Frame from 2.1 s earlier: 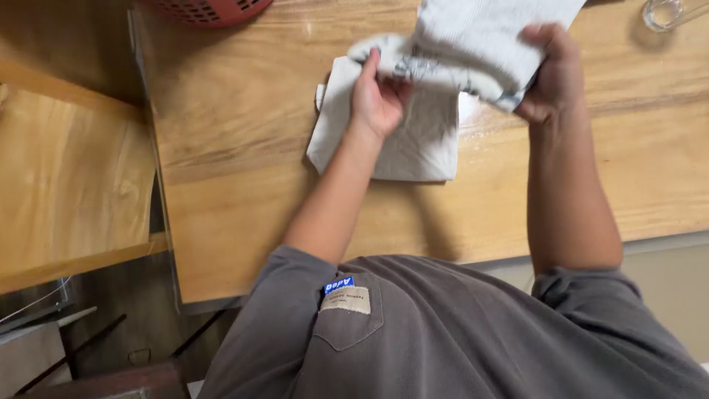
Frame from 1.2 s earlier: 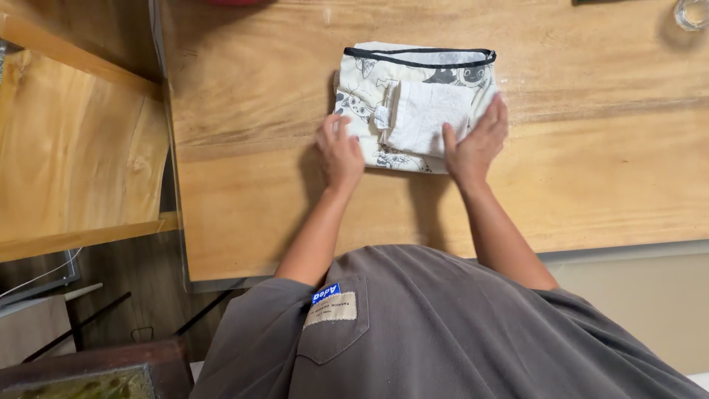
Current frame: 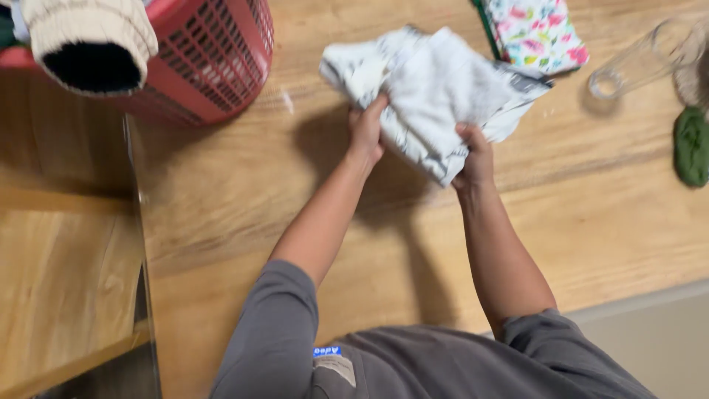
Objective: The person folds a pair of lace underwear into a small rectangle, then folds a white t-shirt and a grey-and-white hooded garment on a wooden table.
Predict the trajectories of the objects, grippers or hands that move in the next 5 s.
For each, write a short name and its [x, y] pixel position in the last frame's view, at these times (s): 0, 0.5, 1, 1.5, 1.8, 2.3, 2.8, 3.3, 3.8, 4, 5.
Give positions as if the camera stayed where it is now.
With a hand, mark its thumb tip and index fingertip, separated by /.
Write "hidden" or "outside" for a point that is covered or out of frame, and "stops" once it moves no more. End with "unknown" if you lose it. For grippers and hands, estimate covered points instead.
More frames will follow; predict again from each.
folded white printed garment with small white cloth: [434, 98] [461, 35] [453, 86] stops
light blue lace underwear: hidden outside outside [154, 87] [308, 264] [282, 299] [313, 261] [296, 244] [292, 266] [314, 269] [346, 274]
left hand: [384, 95]/[382, 83] [420, 91]/[395, 75] [136, 21]/outside [217, 166]/[220, 144] [298, 239]/[289, 211] [277, 268]/[285, 266] [268, 297]/[293, 284] [231, 271]/[225, 248] [261, 245]/[258, 242] [298, 260]/[269, 234] [294, 265]/[290, 251]
right hand: [457, 130]/[446, 116] [440, 86]/[443, 87] outside [243, 205]/[256, 210] [313, 296]/[314, 290] [350, 266]/[341, 266] [339, 243]/[346, 214] [380, 212]/[361, 201] [360, 286]/[368, 271] [366, 286]/[372, 267] [396, 231]/[384, 243]

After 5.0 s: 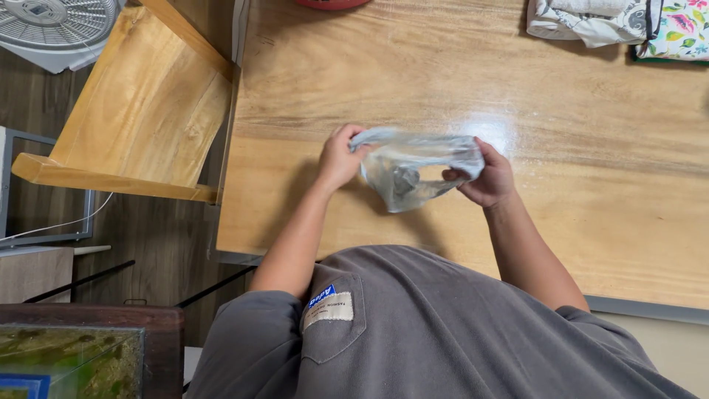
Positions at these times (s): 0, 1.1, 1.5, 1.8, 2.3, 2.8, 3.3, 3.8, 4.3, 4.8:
light blue lace underwear: [415, 164] [426, 119] [422, 145] [444, 143] [422, 115] [418, 121] [381, 170] [405, 147] [404, 146] [416, 91]
left hand: [364, 148]/[365, 134] [349, 132]/[362, 113] [371, 179]/[372, 128] [392, 155]/[376, 153] [374, 186]/[374, 179] [364, 164]/[362, 149] [355, 129]/[344, 131] [399, 124]/[385, 129] [318, 110]/[309, 105] [330, 106]/[354, 109]
right hand: [477, 140]/[462, 146] [462, 152]/[481, 120] [471, 188]/[481, 147] [487, 142]/[499, 129] [457, 195]/[469, 185] [478, 139]/[480, 133] [502, 128]/[513, 124] [422, 147]/[428, 127] [505, 154]/[517, 141] [526, 93]/[544, 82]

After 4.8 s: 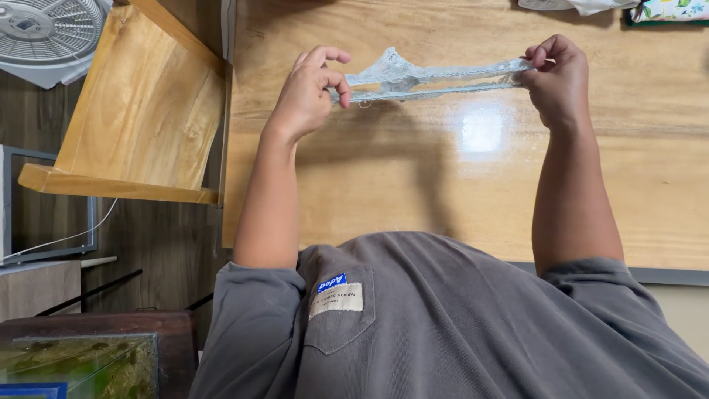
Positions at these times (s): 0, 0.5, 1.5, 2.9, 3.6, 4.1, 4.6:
light blue lace underwear: [404, 78] [400, 109] [400, 126] [413, 139] [428, 139] stops
left hand: [319, 100]/[344, 101] [314, 72]/[322, 64] [406, 157]/[401, 131] [351, 170]/[343, 156] [448, 169]/[440, 157] [433, 190]/[440, 161] [425, 202]/[422, 162]
right hand: [517, 73]/[535, 61] [499, 94]/[495, 88] [401, 120]/[393, 103] [401, 188]/[413, 153] [484, 184]/[487, 172] [479, 196]/[486, 188] [462, 175]/[474, 150]

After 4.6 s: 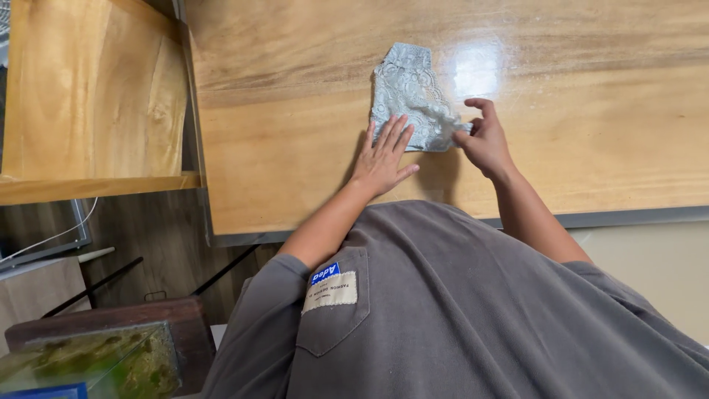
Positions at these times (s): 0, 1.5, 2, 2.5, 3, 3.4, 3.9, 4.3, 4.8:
light blue lace underwear: [410, 100] [413, 120] [423, 117] [443, 100] outside outside outside outside outside
left hand: [417, 168]/[410, 124] [396, 115]/[393, 112] [411, 114]/[392, 92] [434, 97]/[438, 83] outside outside outside outside outside
right hand: [455, 133]/[468, 103] [434, 92]/[427, 92] [438, 114]/[452, 88] [463, 99]/[454, 86] outside outside outside outside outside

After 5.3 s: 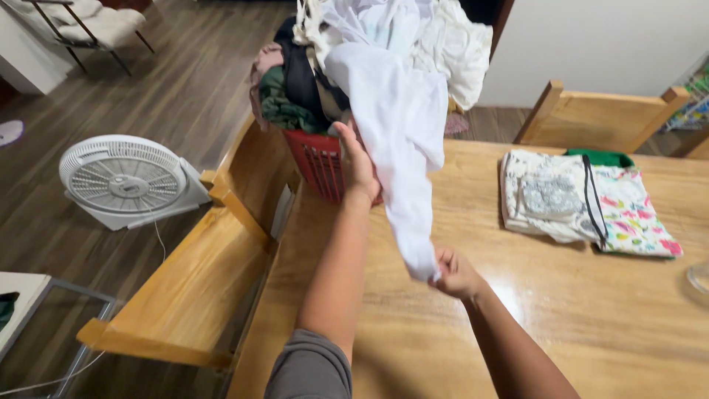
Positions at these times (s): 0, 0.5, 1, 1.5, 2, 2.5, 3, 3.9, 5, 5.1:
white t-shirt with teal print: [393, 127] [455, 293] [439, 315] [441, 331] [447, 327] [442, 342] [413, 272] [445, 229] [383, 254] [381, 259]
left hand: [344, 121]/[369, 109] [448, 244]/[445, 211] [406, 276]/[408, 264] [432, 300]/[460, 313] [419, 306]/[423, 286] [426, 324]/[462, 320] [360, 337]/[359, 308] [341, 197]/[336, 186] [338, 319]/[326, 314] [346, 335]/[329, 324]
right hand: [434, 284]/[440, 279] [474, 282]/[474, 270] [489, 287]/[490, 295] [436, 308]/[444, 270] [476, 317]/[461, 273] [463, 309]/[458, 284] [512, 305]/[496, 309] [590, 195]/[588, 202] [454, 243]/[457, 249] [449, 238]/[452, 243]

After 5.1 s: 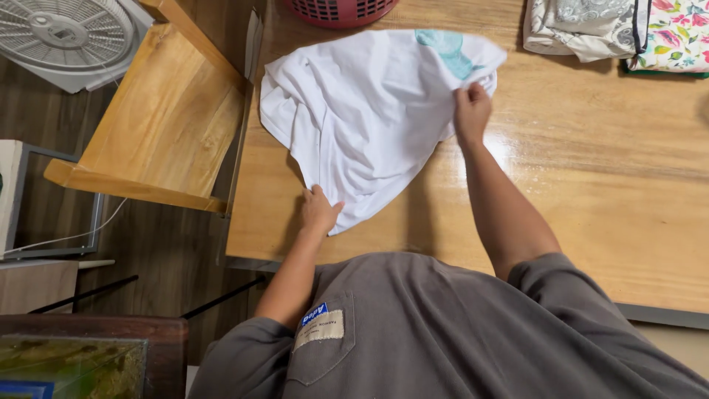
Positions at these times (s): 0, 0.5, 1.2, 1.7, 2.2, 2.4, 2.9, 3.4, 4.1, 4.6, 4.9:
white t-shirt with teal print: [371, 114] [357, 118] [354, 115] [360, 114] [354, 113] [359, 113] [381, 127] [457, 38] [402, 157] [397, 180] [396, 175]
left hand: [340, 200]/[321, 191] [371, 161]/[369, 158] [407, 99]/[418, 100] [435, 109]/[426, 97] [445, 102]/[437, 121] [434, 134]/[409, 113] [321, 180]/[320, 181] [213, 22]/outside [308, 167]/[315, 148] [393, 123]/[402, 117] [458, 107]/[475, 93]
right hand: [453, 89]/[456, 96] [441, 118]/[448, 109] [458, 129]/[464, 126] [480, 111]/[462, 124] [445, 140]/[461, 121] [501, 107]/[492, 108] [567, 160]/[549, 159] outside [473, 173]/[467, 156] [470, 113]/[484, 102] [486, 98]/[485, 104]

